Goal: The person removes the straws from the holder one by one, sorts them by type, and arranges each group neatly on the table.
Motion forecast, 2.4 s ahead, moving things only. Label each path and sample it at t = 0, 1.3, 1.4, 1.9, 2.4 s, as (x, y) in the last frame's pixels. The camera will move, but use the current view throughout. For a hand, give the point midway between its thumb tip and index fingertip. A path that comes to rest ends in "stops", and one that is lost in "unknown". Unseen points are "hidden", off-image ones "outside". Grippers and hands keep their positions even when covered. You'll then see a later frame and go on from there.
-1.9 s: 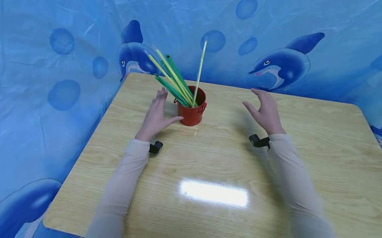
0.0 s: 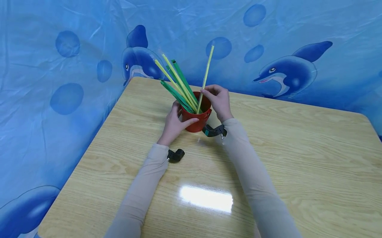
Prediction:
thin yellow wrapped straw: (205, 81) (226, 75) (227, 73) (238, 71) (243, 69)
right hand: (205, 89) (223, 80) (225, 80) (233, 80) (238, 77)

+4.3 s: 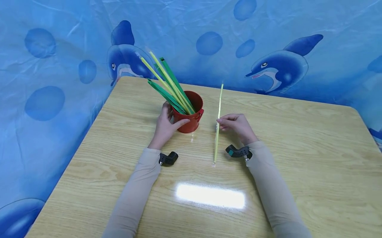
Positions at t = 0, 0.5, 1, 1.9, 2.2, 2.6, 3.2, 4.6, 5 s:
thin yellow wrapped straw: (218, 123) (214, 133) (217, 131) (218, 127) (219, 124) (215, 124) (209, 142) stops
right hand: (221, 121) (216, 130) (215, 129) (216, 130) (216, 131) (216, 130) (219, 127) (218, 118) (210, 96)

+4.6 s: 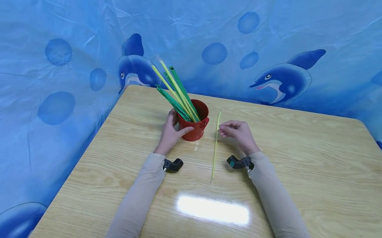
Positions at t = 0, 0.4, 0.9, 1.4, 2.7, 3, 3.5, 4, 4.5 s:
yellow wrapped straw: (178, 91) (178, 91) (178, 91) (179, 91) (179, 91) (182, 89) (189, 85) (205, 82) (220, 79)
right hand: (222, 127) (214, 105) (193, 92) (187, 99) (186, 102) (188, 100) (193, 97) (205, 93) (218, 91)

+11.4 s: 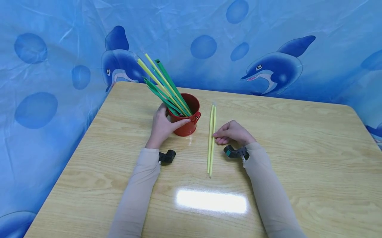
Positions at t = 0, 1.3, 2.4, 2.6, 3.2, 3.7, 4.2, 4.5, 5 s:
yellow wrapped straw: (213, 140) (212, 159) stops
right hand: (217, 136) (223, 123) (200, 100) (195, 99) (180, 92) (178, 92) (176, 95) stops

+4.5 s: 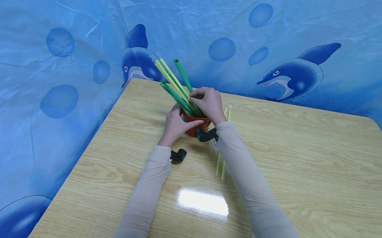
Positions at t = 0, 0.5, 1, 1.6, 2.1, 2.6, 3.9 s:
thick yellow wrapped straw: (175, 87) (175, 87) (186, 82) (191, 80) (196, 81) (222, 81) (274, 89)
right hand: (192, 97) (192, 97) (194, 96) (196, 95) (200, 99) (217, 99) (251, 97)

